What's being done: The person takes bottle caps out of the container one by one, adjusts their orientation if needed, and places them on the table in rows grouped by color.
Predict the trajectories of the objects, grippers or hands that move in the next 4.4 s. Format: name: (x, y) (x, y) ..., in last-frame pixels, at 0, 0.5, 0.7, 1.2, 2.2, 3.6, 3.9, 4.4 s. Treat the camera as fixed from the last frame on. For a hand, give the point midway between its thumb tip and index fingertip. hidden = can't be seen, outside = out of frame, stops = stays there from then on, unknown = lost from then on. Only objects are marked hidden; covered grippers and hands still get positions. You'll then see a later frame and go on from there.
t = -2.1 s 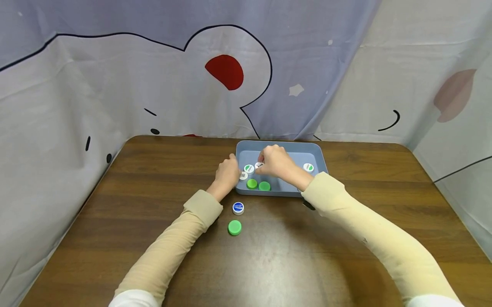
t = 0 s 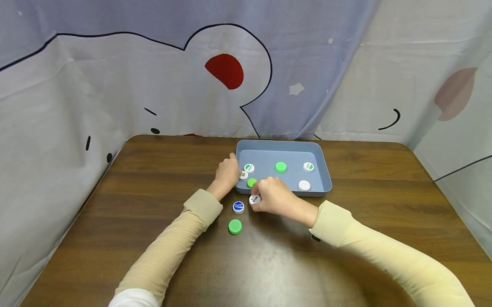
right hand: (253, 200) (254, 206) (254, 207) (253, 208) (250, 209) (263, 176) (266, 169) (272, 161)

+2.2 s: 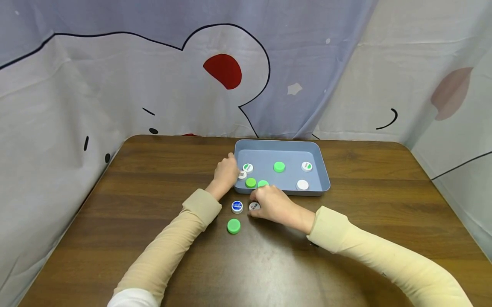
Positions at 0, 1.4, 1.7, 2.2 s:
right hand: (249, 208) (261, 176) (264, 169) (270, 161)

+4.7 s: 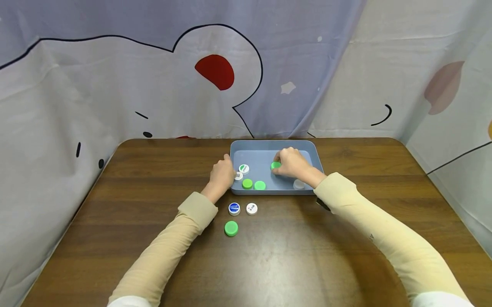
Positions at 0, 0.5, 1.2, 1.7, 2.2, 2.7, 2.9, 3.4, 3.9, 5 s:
green bottle cap: (276, 165) (277, 164) (275, 161) (270, 163) (266, 171) (260, 186) (258, 192) (255, 206) (252, 219) (251, 225)
right hand: (271, 165) (271, 165) (270, 163) (265, 165) (261, 173) (255, 187) (254, 193) (251, 207) (248, 220) (247, 227)

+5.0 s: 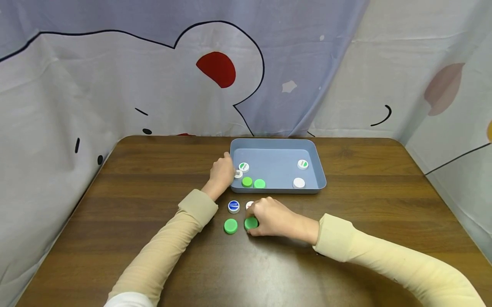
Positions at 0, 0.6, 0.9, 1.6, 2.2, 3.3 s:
right hand: (247, 225) (247, 227) (246, 227) (248, 209) (252, 188) (252, 161)

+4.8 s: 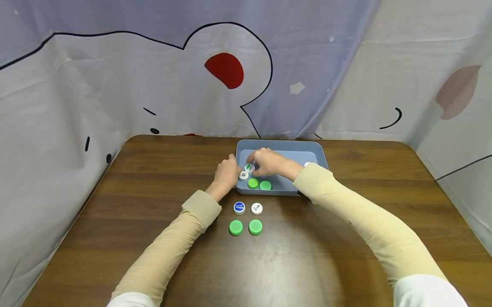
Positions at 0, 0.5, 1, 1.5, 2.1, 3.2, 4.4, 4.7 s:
white bottle cap with green logo: (250, 168) (250, 168) (250, 168) (250, 169) (253, 166) (259, 166) (264, 189) (266, 193)
right hand: (248, 168) (248, 169) (247, 170) (247, 171) (250, 168) (256, 169) (261, 190) (263, 194)

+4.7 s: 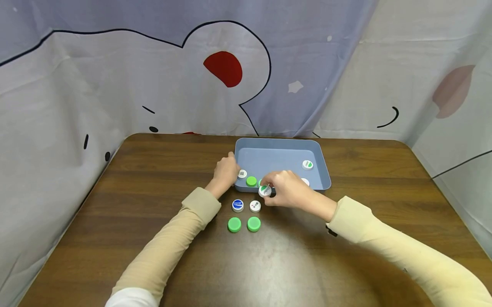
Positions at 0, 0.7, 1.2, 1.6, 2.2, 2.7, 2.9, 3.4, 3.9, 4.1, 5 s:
white bottle cap with green logo: (264, 191) (271, 203) stops
right hand: (262, 191) (268, 204) (269, 207) (268, 207) (267, 206) (270, 200) (271, 196) (271, 183) (263, 175) (260, 174) (251, 180)

